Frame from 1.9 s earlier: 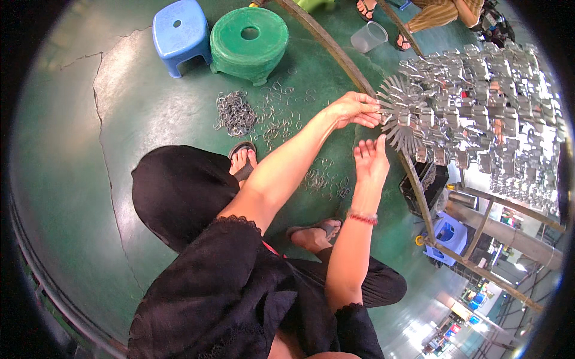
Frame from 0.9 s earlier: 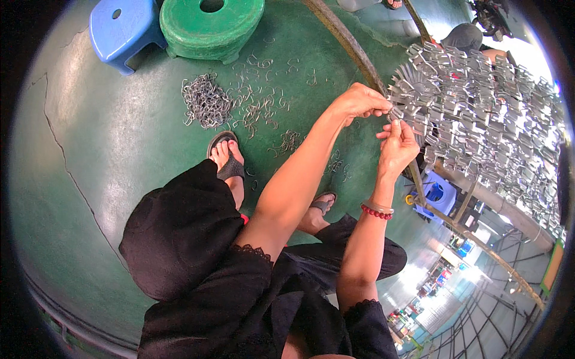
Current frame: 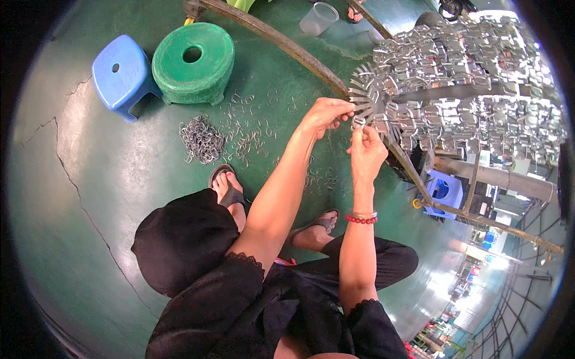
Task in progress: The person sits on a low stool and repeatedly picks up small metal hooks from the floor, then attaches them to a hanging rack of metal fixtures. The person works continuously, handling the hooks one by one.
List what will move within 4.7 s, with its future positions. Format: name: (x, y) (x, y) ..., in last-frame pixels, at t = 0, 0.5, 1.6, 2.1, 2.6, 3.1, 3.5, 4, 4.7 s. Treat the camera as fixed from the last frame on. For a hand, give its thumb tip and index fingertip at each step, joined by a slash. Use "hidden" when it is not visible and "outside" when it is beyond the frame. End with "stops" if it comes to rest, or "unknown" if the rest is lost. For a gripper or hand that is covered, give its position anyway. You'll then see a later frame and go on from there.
metal rack loaded with buckles: (463, 90) (461, 86) (427, 76) (427, 78) (435, 71) (434, 79) (425, 74) (423, 65) (419, 95)
left hand: (353, 107)/(353, 111) (350, 105)/(350, 109) (336, 95)/(339, 98) (352, 102)/(346, 93) (348, 95)/(341, 87) (347, 110)/(341, 105) (366, 126)/(360, 121) (371, 123)/(366, 115) (375, 137)/(368, 129)
right hand: (357, 127)/(356, 128) (364, 124)/(361, 126) (364, 130)/(361, 123) (360, 126)/(357, 118) (359, 127)/(355, 120) (360, 136)/(354, 128) (380, 133)/(373, 122) (386, 111)/(380, 107) (381, 133)/(376, 126)

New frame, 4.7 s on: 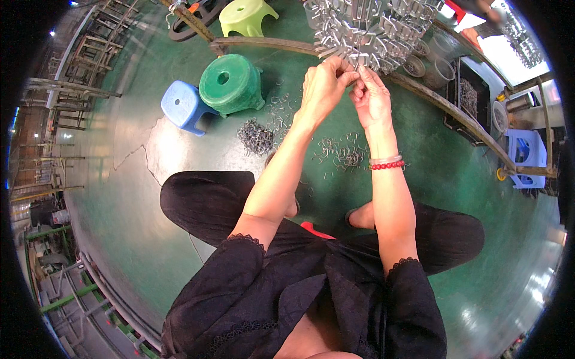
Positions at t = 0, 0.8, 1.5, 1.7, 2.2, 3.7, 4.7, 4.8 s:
metal rack loaded with buckles: (370, 18) outside outside outside outside outside hidden hidden
left hand: (355, 77)/(348, 73) (347, 69)/(345, 60) (347, 66)/(334, 57) (348, 68)/(339, 61) (344, 71)/(338, 61) outside (378, 0)/outside (376, 11)/outside
right hand: (364, 71)/(360, 69) (366, 114)/(361, 108) (362, 124)/(358, 119) (359, 125)/(355, 120) (363, 128)/(358, 123) outside (406, 10)/(395, 2) (398, 20)/(392, 10)

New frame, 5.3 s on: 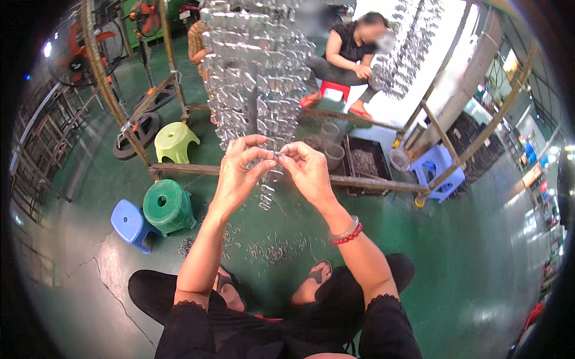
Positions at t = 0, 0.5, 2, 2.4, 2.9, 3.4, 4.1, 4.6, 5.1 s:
string of linked metal buckles: (270, 182) (317, 197) (329, 219) (328, 218) (322, 218) (321, 216) (299, 209) (261, 196) (244, 177)
small metal hook: hidden hidden hidden hidden hidden (246, 251) (290, 188) (272, 172) (260, 137)
left hand: (270, 163)/(269, 154) (253, 263)/(254, 260) (257, 264)/(254, 264) (251, 266)/(248, 264) (259, 254)/(258, 251) (245, 252)/(243, 251) (285, 200)/(285, 197) (268, 176)/(266, 171) (252, 143)/(249, 137)
right hand: (282, 158)/(282, 154) (341, 180)/(338, 173) (371, 201)/(367, 203) (361, 200)/(360, 194) (354, 199)/(356, 191) (354, 199)/(354, 192) (315, 196)/(315, 190) (277, 176)/(278, 169) (273, 99)/(276, 92)

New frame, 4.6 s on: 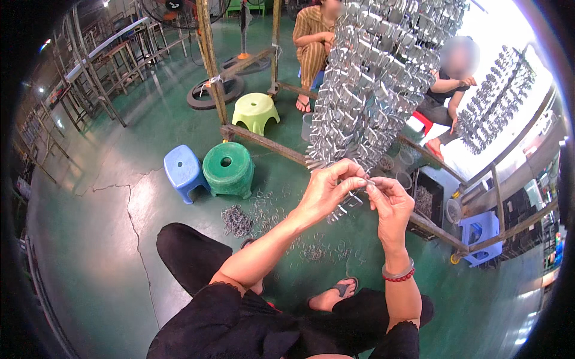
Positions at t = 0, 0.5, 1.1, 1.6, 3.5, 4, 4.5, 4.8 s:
metal rack loaded with buckles: (382, 67) (382, 67) (396, 53) (393, 60) (349, 162) stops
string of linked metal buckles: (349, 199) (349, 177) (369, 143) (366, 148) hidden (371, 225) (399, 243) (406, 253)
small metal hook: (368, 181) (379, 147) (385, 97) hidden hidden hidden hidden hidden
left hand: (364, 184)/(362, 178) (371, 149)/(367, 141) (380, 105)/(379, 104) (380, 122)/(374, 116) unknown
right hand: (371, 187)/(373, 180) (394, 114)/(394, 108) (391, 99)/(393, 103) (394, 106)/(391, 110) unknown

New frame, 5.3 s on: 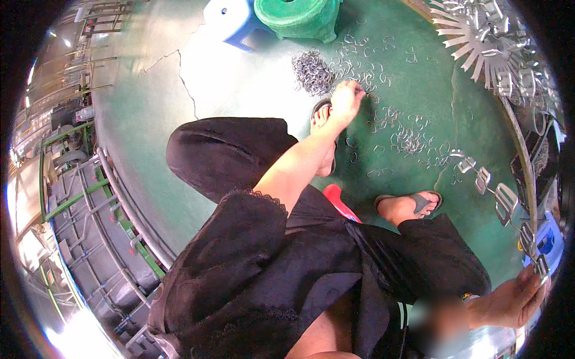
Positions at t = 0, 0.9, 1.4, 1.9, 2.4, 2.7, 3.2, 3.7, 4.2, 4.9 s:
string of linked metal buckles: (505, 202) (502, 205) (503, 213) (505, 202) (495, 207) (508, 212) (552, 221) (535, 213) hidden hidden
small metal hook: hidden hidden hidden hidden hidden (402, 59) (559, 220) hidden hidden hidden
left hand: (366, 97)/(361, 94) (358, 73)/(357, 69) (358, 65)/(356, 63) (366, 67)/(364, 65) (368, 53)/(369, 49) (397, 61)/(396, 59) (541, 226)/(551, 211) unknown

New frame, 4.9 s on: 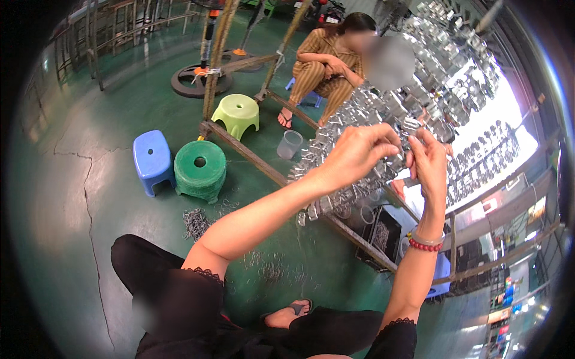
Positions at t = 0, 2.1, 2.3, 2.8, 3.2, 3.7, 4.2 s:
metal rack loaded with buckles: (409, 103) (370, 155) (370, 155) (364, 161) (366, 150) (356, 152) (353, 158)
left hand: (393, 151)/(393, 144) (325, 181)/(321, 177) (305, 211)/(302, 204) (313, 208)/(311, 205) (312, 216)/(312, 210) (283, 229)/(283, 226) (284, 239)/(284, 237)
right hand: (412, 137)/(408, 137) (335, 247)/(334, 241) (324, 270)/(321, 265) (316, 259)/(314, 254) (314, 210)/(317, 213) (322, 210)/(322, 219) (322, 208)/(322, 219)

